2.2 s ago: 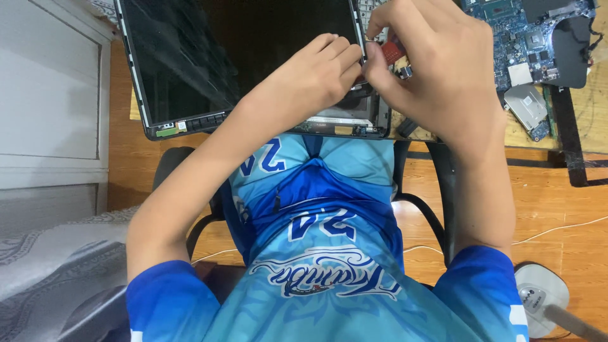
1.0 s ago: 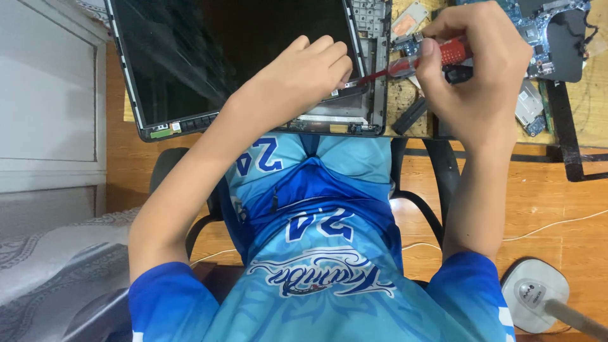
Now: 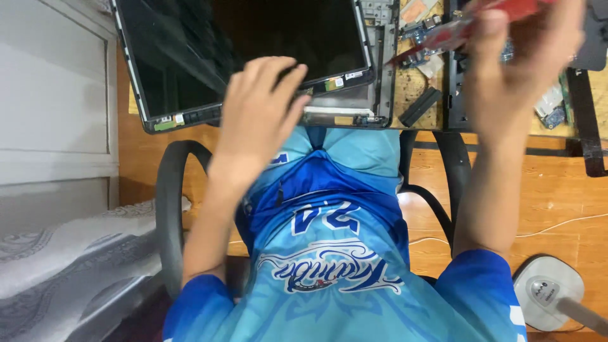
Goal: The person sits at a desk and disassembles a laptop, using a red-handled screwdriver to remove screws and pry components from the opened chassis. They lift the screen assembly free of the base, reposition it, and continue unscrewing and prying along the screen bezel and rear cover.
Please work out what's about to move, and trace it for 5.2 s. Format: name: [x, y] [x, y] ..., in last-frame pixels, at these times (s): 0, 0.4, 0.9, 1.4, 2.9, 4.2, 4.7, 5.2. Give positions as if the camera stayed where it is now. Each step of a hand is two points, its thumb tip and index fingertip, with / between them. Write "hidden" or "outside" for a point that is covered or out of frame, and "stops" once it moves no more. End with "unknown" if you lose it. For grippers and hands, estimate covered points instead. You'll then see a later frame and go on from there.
red-handled screwdriver: [461, 31] [304, 59] [199, 60] [215, 69] [161, 107] hidden [172, 117] [157, 101]
laptop screen assembly: [243, 40] [228, 39] [243, 30] [254, 20] [248, 27] [248, 16] [263, 19] [255, 21]
left hand: [307, 99]/[302, 64] [154, 67]/[137, 57] [142, 99]/[139, 89] [189, 118]/[189, 106] [206, 143]/[195, 125] [207, 142]/[199, 126] [215, 142]/[207, 130] [214, 142]/[205, 126]
right hand: [493, 14]/outside [306, 55]/[320, 35] [197, 57]/[199, 32] [207, 61]/[215, 40] [150, 114]/[143, 97] [154, 125]/[139, 95] [167, 123]/[138, 92] [151, 109]/[112, 75]

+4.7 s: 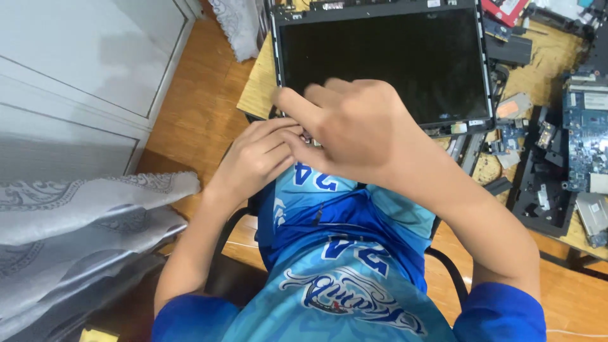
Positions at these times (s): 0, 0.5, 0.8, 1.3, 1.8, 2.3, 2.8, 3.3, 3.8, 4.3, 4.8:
red-handled screwdriver: [307, 136] [309, 121] [303, 128] [302, 117] [295, 129] [294, 131] [297, 127] [310, 127] [316, 133] [349, 136] [383, 138]
laptop screen assembly: [382, 68] [379, 68] [377, 72] [376, 71] [374, 73] [369, 70] [368, 72] [377, 75] [369, 76] [369, 76] [360, 76]
left hand: [296, 158]/[294, 145] [297, 158]/[296, 143] [297, 158]/[295, 145] [296, 158]/[293, 145] [296, 163]/[294, 145] [298, 146]/[298, 130] [290, 146]/[288, 133] [296, 150]/[293, 137] [293, 152]/[292, 135] [291, 151]/[295, 135] [324, 136]/[323, 125]
right hand: [296, 139]/[292, 108] [296, 125]/[287, 90] [285, 128]/[283, 102] [290, 119]/[282, 98] [284, 132]/[275, 112] [275, 135]/[280, 114] [286, 129]/[279, 106] [288, 131]/[298, 110] [298, 134]/[310, 120] [307, 142]/[300, 126] [381, 146]/[392, 114]

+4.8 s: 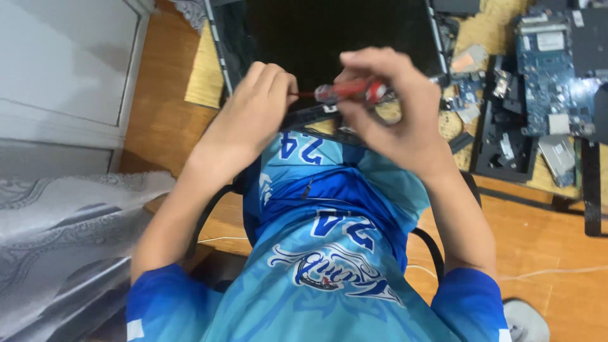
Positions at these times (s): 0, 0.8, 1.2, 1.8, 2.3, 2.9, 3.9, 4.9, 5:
red-handled screwdriver: [342, 91] outside outside [520, 102] [581, 105] [502, 65] [466, 47] [446, 46] [444, 46]
laptop screen assembly: [323, 38] [343, 28] [344, 41] [320, 57] [312, 67] [296, 99] stops
left hand: [292, 104]/[290, 92] [509, 133]/[536, 129] [426, 123]/[462, 87] [393, 118]/[411, 72] [365, 128]/[386, 103] [329, 185]/[352, 168] [387, 98]/[397, 68] [403, 69]/[401, 63] [402, 69]/[402, 62]
right hand: [342, 100]/[345, 62] outside outside [534, 94]/[557, 91] outside [521, 55]/[528, 36] [475, 34]/[501, 11] unknown

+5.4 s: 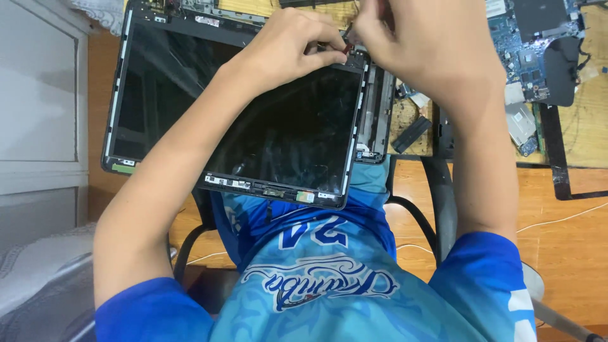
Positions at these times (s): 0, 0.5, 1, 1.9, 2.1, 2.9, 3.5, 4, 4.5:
red-handled screwdriver: [355, 34] [375, 30] [372, 36] [368, 14] [366, 20] [357, 34] [362, 39] [361, 19] [387, 20]
laptop screen assembly: [237, 106] [243, 106] [243, 112] [239, 107] [238, 107] [239, 101] [235, 112] [240, 114] [245, 120]
left hand: [343, 61]/[340, 47] [330, 61]/[340, 57] [328, 58]/[338, 53] [327, 64]/[338, 55] [329, 65]/[336, 56] [336, 59]/[339, 51] [331, 62]/[332, 54] [337, 68]/[342, 56] [337, 67]/[347, 41]
right hand: [381, 11]/[384, 14] [381, 13]/[381, 0] [366, 32]/[362, 9] [360, 22]/[367, 9] [369, 11]/[377, 12] [383, 17]/[384, 19] [383, 16]/[391, 21] [346, 36]/[371, 19] [382, 24]/[389, 9]

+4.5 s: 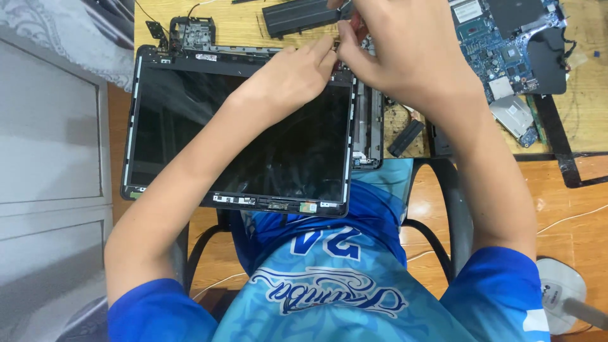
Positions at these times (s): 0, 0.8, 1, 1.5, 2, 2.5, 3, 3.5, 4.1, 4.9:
red-handled screwdriver: [355, 24] [375, 30] [386, 33] [554, 65] [563, 74] [341, 51] [200, 45] [213, 31] [207, 30] [197, 41]
laptop screen assembly: [240, 133] [239, 126] [237, 126] [247, 125] [247, 125] [255, 137] [295, 123] stops
left hand: [322, 74]/[328, 49] [326, 72]/[326, 62] [322, 70]/[328, 57] [431, 123]/[432, 114] [419, 118]/[433, 85] [248, 168]/[230, 112] [284, 160]/[258, 120] [198, 127]/[200, 105] [192, 119]/[192, 97] [192, 78]/[189, 69]
right hand: [351, 28]/[354, 14] [360, 24]/[362, 15] [377, 26]/[376, 18] [576, 74]/[583, 69] [592, 75]/[601, 71] [358, 32]/[362, 8] [200, 26]/[203, 13] [210, 26]/outside [205, 29]/[208, 1] [203, 50]/[188, 20]

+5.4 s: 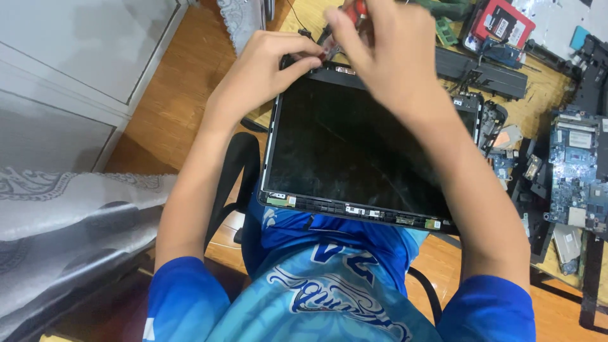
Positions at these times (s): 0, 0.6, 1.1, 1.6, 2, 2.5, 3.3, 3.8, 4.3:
red-handled screwdriver: [342, 24] [330, 46] [317, 46] [319, 45] [330, 29] stops
left hand: [318, 63]/[323, 49] [318, 66]/[306, 59] [302, 72]/[298, 63] [300, 79]/[294, 72] [303, 85]/[299, 71] [302, 87]/[299, 72] [300, 89]/[301, 69] [300, 68]/[300, 46] [303, 66]/[306, 55]
right hand: [337, 15]/[346, 5] [321, 10]/[329, 4] [318, 18]/[334, 3] [311, 18]/outside [318, 26]/outside [315, 33]/outside [313, 25]/outside [305, 23]/[317, 14] [303, 30]/[309, 4]

